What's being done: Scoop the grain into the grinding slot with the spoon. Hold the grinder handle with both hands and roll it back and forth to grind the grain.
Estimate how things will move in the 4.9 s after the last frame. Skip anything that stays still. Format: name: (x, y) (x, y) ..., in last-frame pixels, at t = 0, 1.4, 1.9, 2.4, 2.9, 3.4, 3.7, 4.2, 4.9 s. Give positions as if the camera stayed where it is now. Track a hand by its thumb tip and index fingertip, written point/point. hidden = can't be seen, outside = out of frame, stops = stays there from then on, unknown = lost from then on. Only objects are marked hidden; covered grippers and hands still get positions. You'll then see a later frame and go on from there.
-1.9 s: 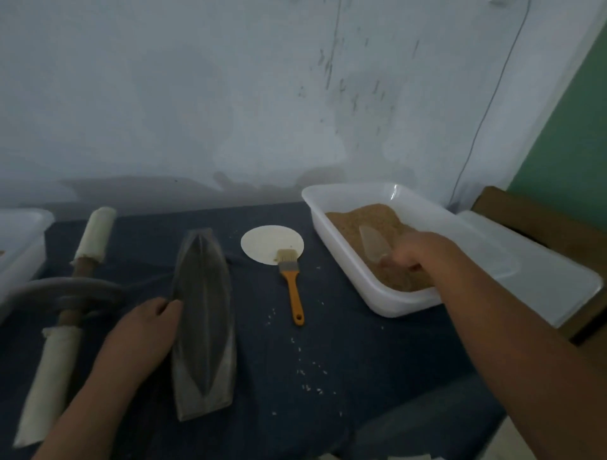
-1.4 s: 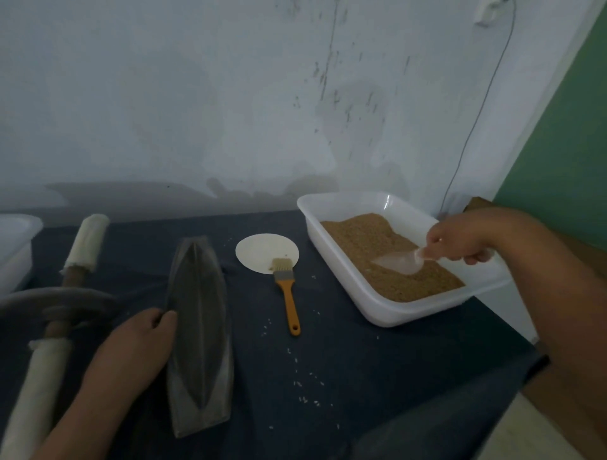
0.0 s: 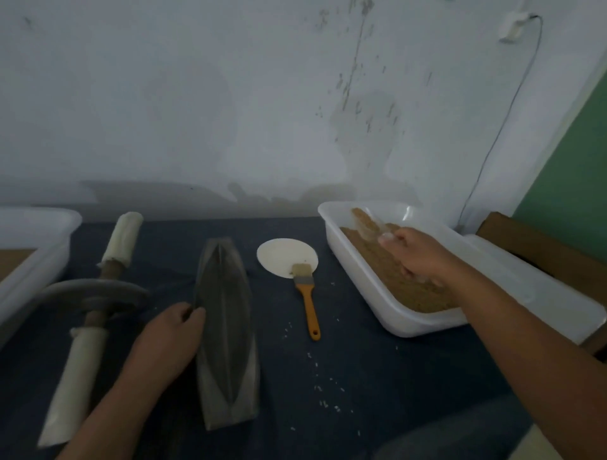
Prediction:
clear plastic scoop: (372, 229) (266, 308) (394, 265) stops
metal grinding wheel with wrapped wooden handles: (98, 296) (98, 296) (98, 296) (98, 296) (117, 276) (225, 291) (225, 298) (239, 311) (237, 306)
left hand: (203, 307)/(199, 330) (205, 297)/(205, 322) (207, 296)/(206, 322) (119, 338)/(58, 354) (114, 331)/(95, 331) (177, 305)/(170, 295) (177, 310)/(172, 303) (193, 326)/(166, 326) (180, 322)/(163, 325)
right hand: (382, 235)/(386, 245) (296, 311)/(308, 299) (398, 267)/(416, 266) (347, 227)/(357, 240) (236, 288)/(230, 265) (276, 285)/(288, 288) (270, 296)/(282, 296) (296, 310)/(309, 308) (287, 304)/(299, 306)

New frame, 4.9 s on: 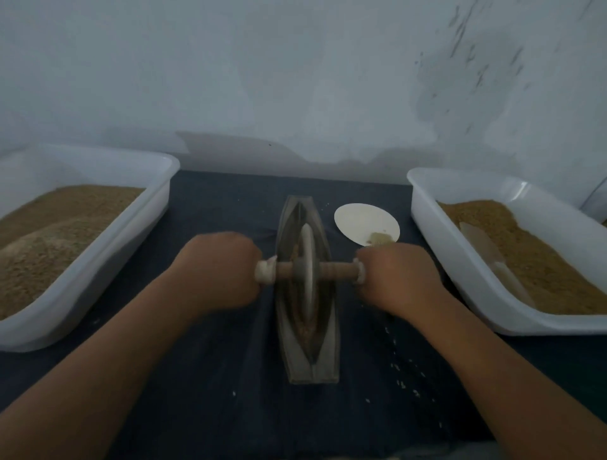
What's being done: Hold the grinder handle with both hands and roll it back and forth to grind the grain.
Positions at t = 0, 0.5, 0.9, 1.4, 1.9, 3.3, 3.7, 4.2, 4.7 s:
metal grinding wheel with wrapped wooden handles: (307, 270) (310, 278) (300, 242) (296, 233) (303, 242) (305, 257) (302, 232) (305, 241) (307, 265)
left hand: (252, 278)/(237, 278) (254, 283)/(236, 285) (259, 251)/(246, 257) (260, 245)/(247, 251) (260, 247)/(245, 251) (254, 267)/(241, 270) (264, 237)/(247, 243) (259, 246)/(246, 247) (252, 268)/(235, 272)
right hand: (358, 276)/(372, 280) (360, 292)/(374, 294) (347, 241)/(361, 245) (346, 233)/(353, 235) (349, 242)/(360, 250) (352, 262)/(363, 266) (344, 231)/(358, 239) (346, 246)/(362, 258) (351, 267)/(367, 277)

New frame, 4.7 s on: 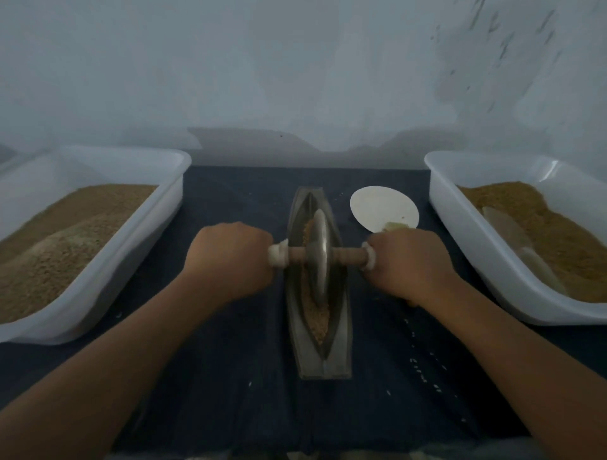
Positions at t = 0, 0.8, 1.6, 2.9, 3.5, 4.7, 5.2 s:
metal grinding wheel with wrapped wooden handles: (321, 256) (317, 225) (317, 270) (317, 250) (313, 243) (316, 234) (316, 270)
left hand: (266, 261)/(249, 265) (273, 234)/(260, 235) (260, 279)/(244, 282) (271, 252)/(251, 261) (272, 246)/(250, 254) (271, 240)/(251, 245) (262, 281)/(240, 283)
right hand: (366, 257)/(383, 267) (360, 227)/(372, 235) (378, 287)/(391, 287) (363, 256)/(376, 262) (359, 241)/(375, 253) (358, 233)/(371, 241) (365, 266)/(388, 276)

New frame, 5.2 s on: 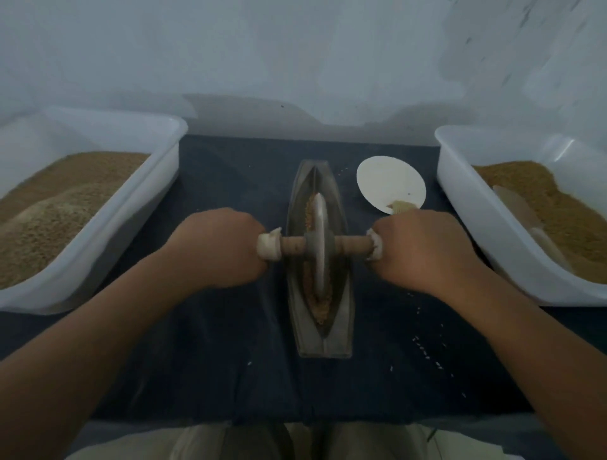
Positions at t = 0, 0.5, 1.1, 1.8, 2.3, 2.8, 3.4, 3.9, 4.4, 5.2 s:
metal grinding wheel with wrapped wooden handles: (320, 246) (323, 257) (321, 252) (331, 256) (322, 241) (317, 199) (311, 199) (313, 198) (317, 239) (316, 196)
left hand: (262, 256)/(240, 258) (259, 263)/(236, 263) (261, 256)/(237, 259) (256, 262)/(237, 259) (267, 251)/(244, 251) (270, 208)/(257, 210) (267, 216)/(254, 217) (269, 208)/(253, 210) (257, 251)/(239, 256) (270, 207)/(250, 206)
right hand: (370, 243)/(394, 254) (375, 245)/(396, 262) (374, 242)/(394, 257) (378, 263)/(400, 268) (374, 246)/(392, 255) (360, 203)/(377, 207) (360, 200)/(372, 201) (365, 199)/(375, 207) (366, 238)/(388, 246) (368, 200)/(382, 208)

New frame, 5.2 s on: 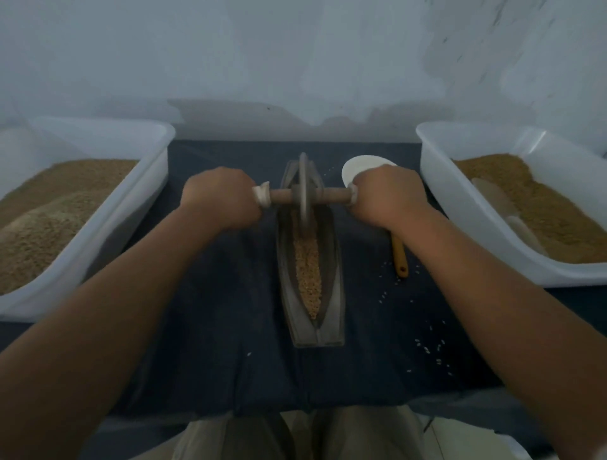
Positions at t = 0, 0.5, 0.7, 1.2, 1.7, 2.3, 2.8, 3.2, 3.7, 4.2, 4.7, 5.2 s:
metal grinding wheel with wrapped wooden handles: (304, 195) (312, 238) (304, 196) (306, 215) (305, 257) (308, 257) (315, 236) (304, 194) (303, 198) (310, 221) (309, 250) (311, 236)
left hand: (260, 208)/(240, 208) (253, 246)/(230, 250) (265, 204)/(245, 207) (257, 224)/(236, 230) (244, 272)/(217, 278) (246, 267)/(217, 273) (255, 239)/(234, 241) (256, 204)/(241, 206) (254, 211)/(238, 215) (255, 229)/(235, 233) (246, 265)/(223, 266) (248, 250)/(229, 251)
right hand: (354, 197)/(368, 204) (367, 240)/(384, 247) (352, 194)/(368, 203) (356, 205)/(373, 216) (372, 246)/(397, 256) (380, 250)/(402, 258) (373, 242)/(389, 249) (358, 189)/(369, 198) (358, 195)/(370, 200) (365, 228)/(379, 235) (378, 261)/(394, 261) (372, 241)/(389, 246)

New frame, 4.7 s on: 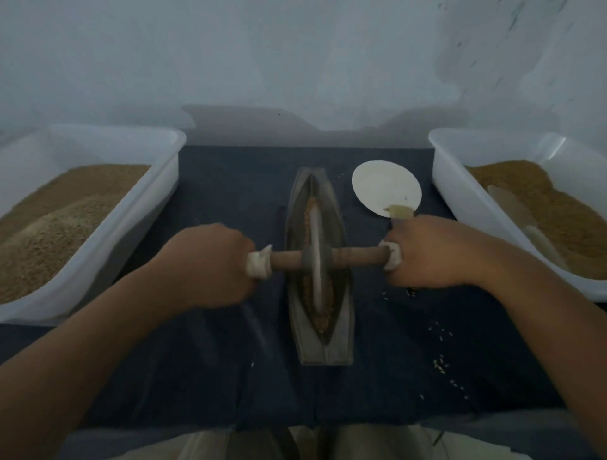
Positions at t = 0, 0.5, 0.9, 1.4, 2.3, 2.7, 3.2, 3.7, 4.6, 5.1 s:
metal grinding wheel with wrapped wooden handles: (317, 258) (319, 244) (316, 197) (315, 205) (323, 247) (312, 198) (316, 196) (320, 209) (314, 259) (311, 242)
left hand: (252, 272)/(229, 273) (254, 256)/(235, 258) (267, 203)/(252, 205) (267, 210)/(248, 216) (257, 256)/(239, 256) (268, 211)/(254, 211) (271, 205)/(254, 206) (270, 214)/(250, 216) (252, 275)/(231, 274) (256, 261)/(241, 259)
right hand: (388, 271)/(405, 270) (382, 249)/(399, 255) (363, 197)/(377, 205) (369, 203)/(381, 213) (386, 266)/(391, 268) (368, 196)/(378, 203) (368, 195)/(380, 205) (368, 214)/(384, 223) (385, 256)/(403, 262) (374, 238)/(393, 246)

